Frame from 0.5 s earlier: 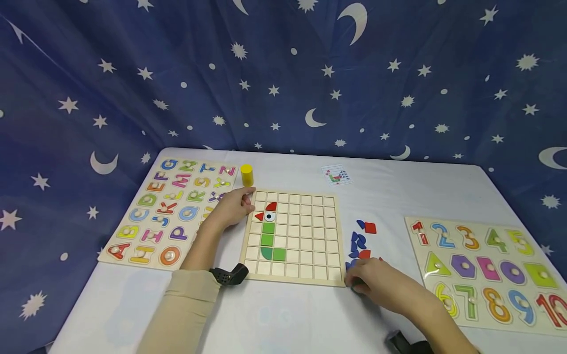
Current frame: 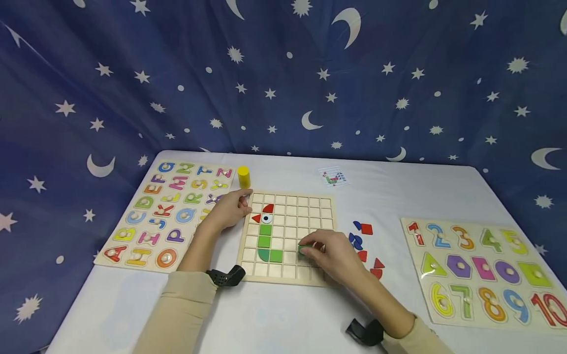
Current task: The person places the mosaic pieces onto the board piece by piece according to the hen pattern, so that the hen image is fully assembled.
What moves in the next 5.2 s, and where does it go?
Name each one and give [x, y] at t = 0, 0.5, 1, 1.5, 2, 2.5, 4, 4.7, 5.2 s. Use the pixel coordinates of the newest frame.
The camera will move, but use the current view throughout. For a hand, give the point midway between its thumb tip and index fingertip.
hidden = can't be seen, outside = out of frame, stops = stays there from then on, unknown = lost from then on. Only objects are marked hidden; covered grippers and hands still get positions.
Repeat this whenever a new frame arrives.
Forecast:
green quarter-circle mosaic piece: [302, 251] [288, 255] stops
right hand: [300, 251] [288, 253] [286, 256] [286, 258] [286, 258] [286, 260] [374, 267] stops

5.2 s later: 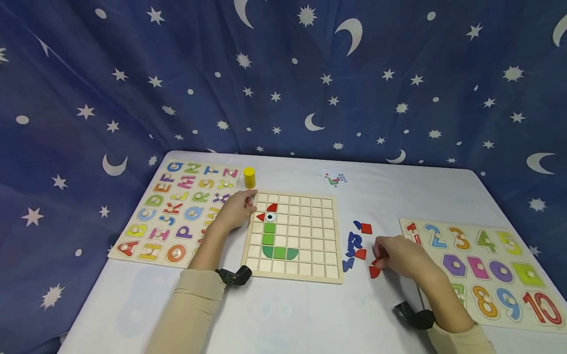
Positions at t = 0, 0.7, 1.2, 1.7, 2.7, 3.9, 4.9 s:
red triangle mosaic piece: [376, 262] [325, 247] [286, 260] [278, 264] [277, 267] stops
right hand: [375, 265] [324, 249] [285, 260] [276, 264] [274, 268] [276, 267] [298, 251]

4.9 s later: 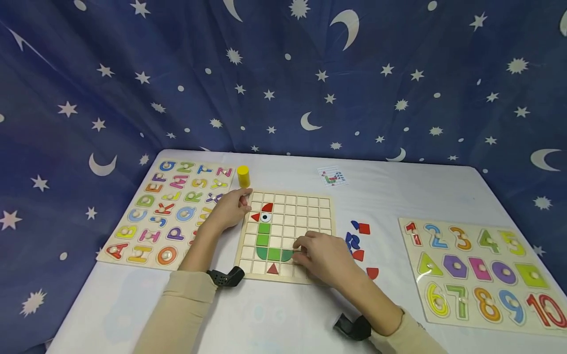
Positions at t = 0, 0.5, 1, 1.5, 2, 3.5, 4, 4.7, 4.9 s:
red quarter-circle mosaic piece: [372, 273] [372, 273] [372, 273] [374, 275] [376, 274] [376, 249] [370, 241] [360, 239] [340, 236]
right hand: [293, 253] [355, 242] [375, 259] [373, 268] [372, 269] [372, 263] [361, 251] [354, 250] [336, 238]

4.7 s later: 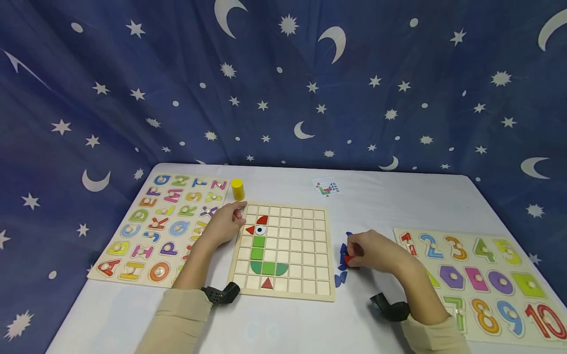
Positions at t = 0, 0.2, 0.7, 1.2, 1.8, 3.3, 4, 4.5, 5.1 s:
red quarter-circle mosaic piece: [353, 250] [334, 248] [277, 244] [274, 247] [273, 251] stops
right hand: [348, 261] [330, 249] [274, 241] [273, 245] [271, 251] [272, 251] [273, 251] [310, 233] [359, 239]

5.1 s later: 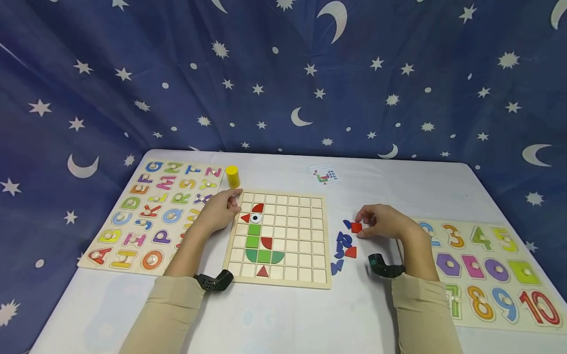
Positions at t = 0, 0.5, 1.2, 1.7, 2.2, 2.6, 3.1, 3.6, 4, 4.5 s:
red square mosaic piece: [356, 227] [358, 228] [337, 221] [283, 238] [279, 242] stops
right hand: [356, 229] [358, 231] [340, 222] [285, 238] [280, 241] stops

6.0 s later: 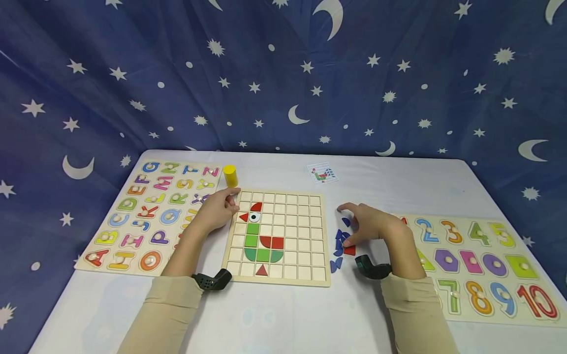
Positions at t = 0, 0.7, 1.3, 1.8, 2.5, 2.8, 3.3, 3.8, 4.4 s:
red quarter-circle mosaic piece: [350, 250] [360, 229] [360, 223] [358, 213] [339, 212] [318, 217] [291, 238] stops
right hand: [337, 226] [356, 215] [357, 227] [353, 219] [337, 214] [318, 219] [292, 238] [289, 241] [289, 242]

